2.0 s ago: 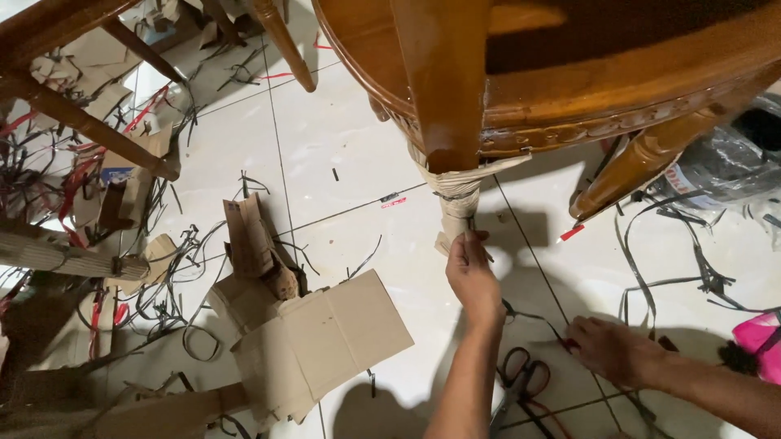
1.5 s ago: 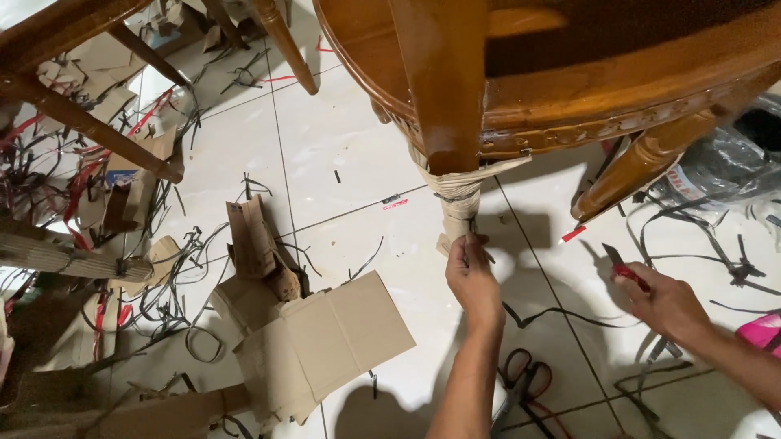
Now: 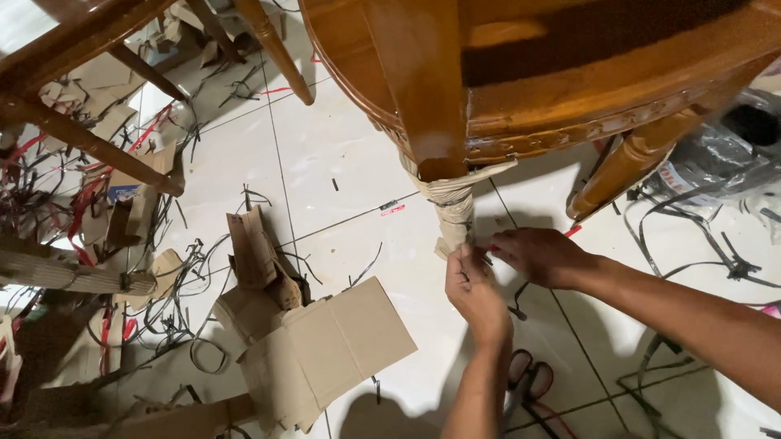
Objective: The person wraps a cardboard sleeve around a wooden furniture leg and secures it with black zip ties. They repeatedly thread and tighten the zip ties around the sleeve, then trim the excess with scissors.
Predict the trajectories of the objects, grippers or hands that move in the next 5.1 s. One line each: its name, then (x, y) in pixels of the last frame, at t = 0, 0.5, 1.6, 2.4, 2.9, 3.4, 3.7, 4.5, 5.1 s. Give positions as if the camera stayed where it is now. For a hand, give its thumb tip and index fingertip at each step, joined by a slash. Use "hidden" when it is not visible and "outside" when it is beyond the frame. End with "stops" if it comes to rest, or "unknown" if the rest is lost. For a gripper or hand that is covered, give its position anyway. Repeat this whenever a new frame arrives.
varnished wooden chair: (555, 67) (555, 67) (555, 67) (469, 53) (402, 84) (396, 109) stops
pink utility knife: (498, 250) (593, 320) (600, 351) stops
flat brown cardboard sheet: (349, 338) (349, 338) (349, 338) (349, 338) (349, 338) (349, 338) (349, 338) (362, 316) (416, 333)
long black plastic tie string: (521, 296) (550, 295) (636, 237) (580, 228) (533, 227) (518, 259) (524, 276) (511, 298) (509, 278)
left hand: (461, 244)/(486, 260) (547, 313)/(562, 311) (489, 233)/(427, 226) (396, 179)/(370, 153) (501, 225)/(481, 201) (489, 231)/(470, 238) (461, 285)/(438, 280) (421, 337)/(434, 357) (467, 383)/(473, 380)
right hand: (491, 253)/(493, 259) (565, 303)/(570, 319) (672, 184)/(657, 175) (587, 185)/(576, 193) (519, 219)/(505, 224) (524, 237)/(511, 246) (508, 277)/(502, 278) (496, 308)/(492, 306) (490, 302)/(484, 259)

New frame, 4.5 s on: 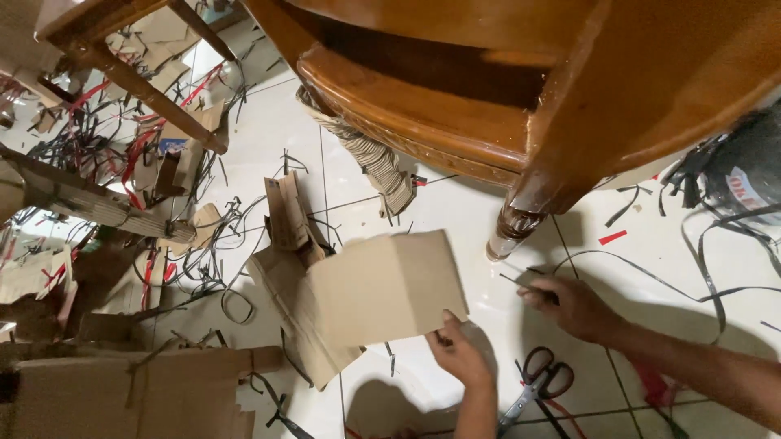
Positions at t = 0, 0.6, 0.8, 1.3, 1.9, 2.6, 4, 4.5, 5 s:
flat brown cardboard sheet: (390, 288) (441, 311) (446, 325) (514, 259) (516, 233) (514, 223) (521, 214) (517, 211) (512, 217)
long black plastic tie string: (543, 290) (545, 269) (518, 291) (588, 286) (573, 262) (571, 249) (550, 257) hidden hidden
left hand: (445, 317)/(455, 338) (484, 368)/(490, 365) (485, 356)/(476, 344) (469, 308)/(449, 289) (528, 258)/(438, 221) (546, 239)/(462, 194) (558, 232)/(535, 191) (539, 230)/(533, 201) (535, 228)/(494, 204)
right hand: (526, 298)/(521, 295) (522, 290)/(522, 247) (512, 307)/(497, 285) (584, 292)/(577, 283) (570, 267)/(565, 261) (563, 231)/(558, 229) (554, 217)/(558, 206) (493, 242)/(505, 214) (489, 234)/(507, 215)

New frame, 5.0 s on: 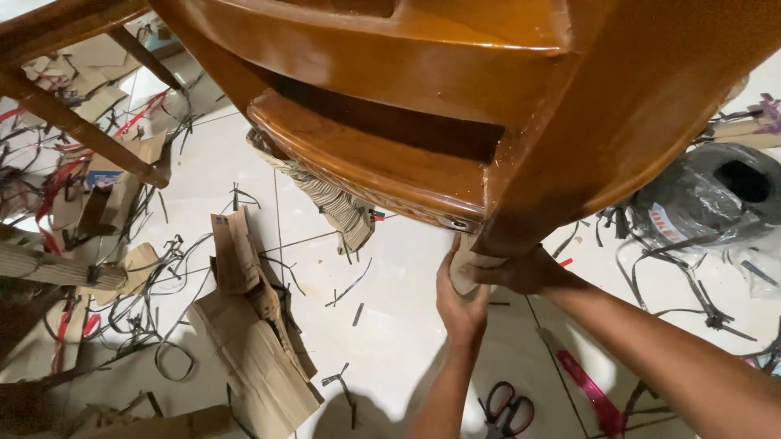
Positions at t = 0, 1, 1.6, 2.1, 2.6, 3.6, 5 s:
flat brown cardboard sheet: (470, 265) (479, 252) (481, 256) (484, 258) (483, 261) (487, 255) (471, 261)
long black plastic tie string: hidden hidden (543, 305) (574, 297) (536, 298) (483, 261) (484, 253)
left hand: (491, 270)/(452, 245) (500, 271)/(468, 235) (508, 263)/(481, 246) (519, 281)/(483, 243) (483, 219)/(499, 203) (460, 278)/(473, 265) (436, 250)/(412, 232)
right hand: (447, 277)/(464, 256) (466, 278)/(470, 258) (544, 260)/(554, 241) (513, 245)/(510, 263) (475, 277)/(471, 237) (488, 272)/(494, 245) (477, 271)/(472, 262)

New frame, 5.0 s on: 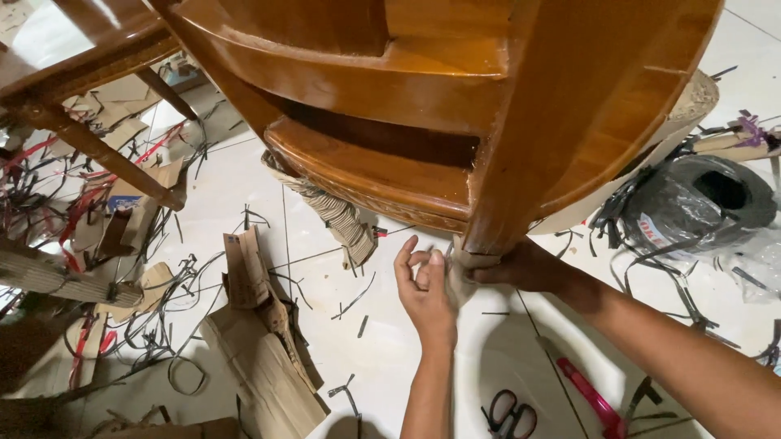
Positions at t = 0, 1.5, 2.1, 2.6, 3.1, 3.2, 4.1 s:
long black plastic tie string: (481, 261) (495, 280) (492, 306) (496, 291) (497, 289) (495, 291) (480, 282)
left hand: (435, 256)/(412, 240) (493, 286)/(485, 289) (489, 276)/(484, 292) (491, 286)/(474, 302) (489, 279)/(479, 297) (482, 279)/(471, 303) (475, 280)/(469, 302)
right hand: (475, 277)/(471, 269) (504, 287)/(518, 301) (499, 333)/(485, 318) (517, 298)/(508, 295) (516, 301)/(512, 305) (517, 307)/(509, 305) (491, 276)/(484, 288)

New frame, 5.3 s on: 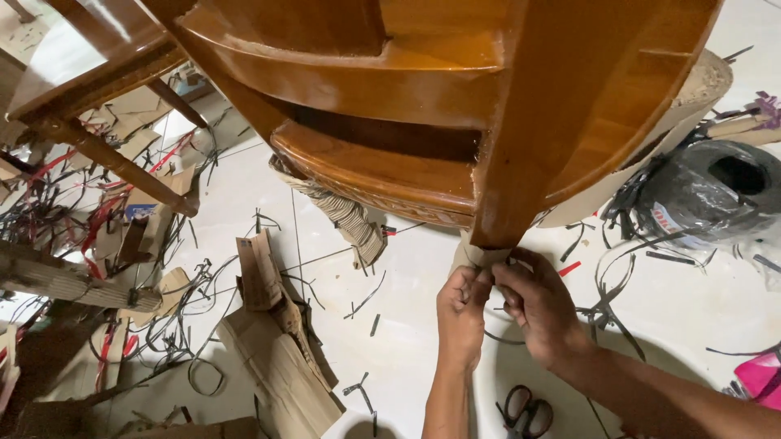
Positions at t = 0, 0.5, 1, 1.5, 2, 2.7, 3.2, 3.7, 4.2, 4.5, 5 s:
long black plastic tie string: (491, 272) (492, 278) (498, 275) (496, 267) (497, 267) (493, 265) (491, 270) (485, 268) (490, 267) (501, 265) (508, 281)
left hand: (488, 274)/(483, 295) (478, 277)/(479, 291) (472, 275)/(481, 301) (459, 267)/(453, 278) (454, 282)/(485, 298) (452, 236)/(464, 268) (431, 255)/(451, 276) (469, 285)/(465, 274) (487, 273)/(480, 273) (487, 271)/(482, 275) (496, 271)/(498, 272)
right hand: (495, 269)/(501, 270) (507, 279)/(500, 275) (518, 260)/(526, 275) (526, 253)/(524, 269) (516, 249)/(525, 264) (509, 246)/(511, 261) (505, 243)/(525, 266) (518, 250)/(531, 265) (517, 252)/(523, 270) (527, 280)/(523, 259) (533, 291)/(531, 296)

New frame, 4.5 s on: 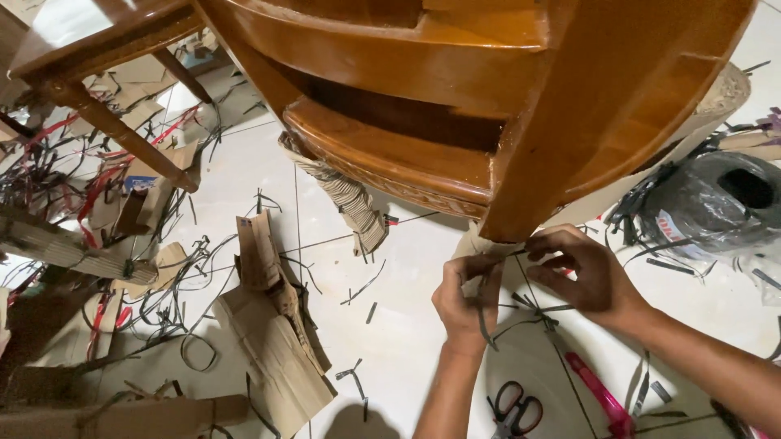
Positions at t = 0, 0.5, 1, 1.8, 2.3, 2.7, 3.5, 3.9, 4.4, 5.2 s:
long black plastic tie string: (506, 255) (513, 271) (516, 276) (513, 257) (513, 264) (515, 263) (522, 263) (514, 255) (524, 247) (512, 246)
left hand: (493, 260)/(488, 263) (501, 260)/(504, 261) (504, 260)/(512, 257) (505, 264)/(507, 262) (498, 269)/(495, 274) (507, 272)/(505, 271) (501, 269)/(499, 270) (475, 273)/(475, 281) (488, 265)/(496, 268) (471, 248)/(477, 264)
right hand: (530, 273)/(528, 252) (536, 284)/(533, 289) (520, 295)/(513, 292) (521, 259)/(519, 258) (532, 264)/(529, 273) (527, 267)/(527, 279) (599, 222)/(587, 231) (593, 198)/(583, 205) (547, 209)/(546, 221) (544, 231)/(550, 238)

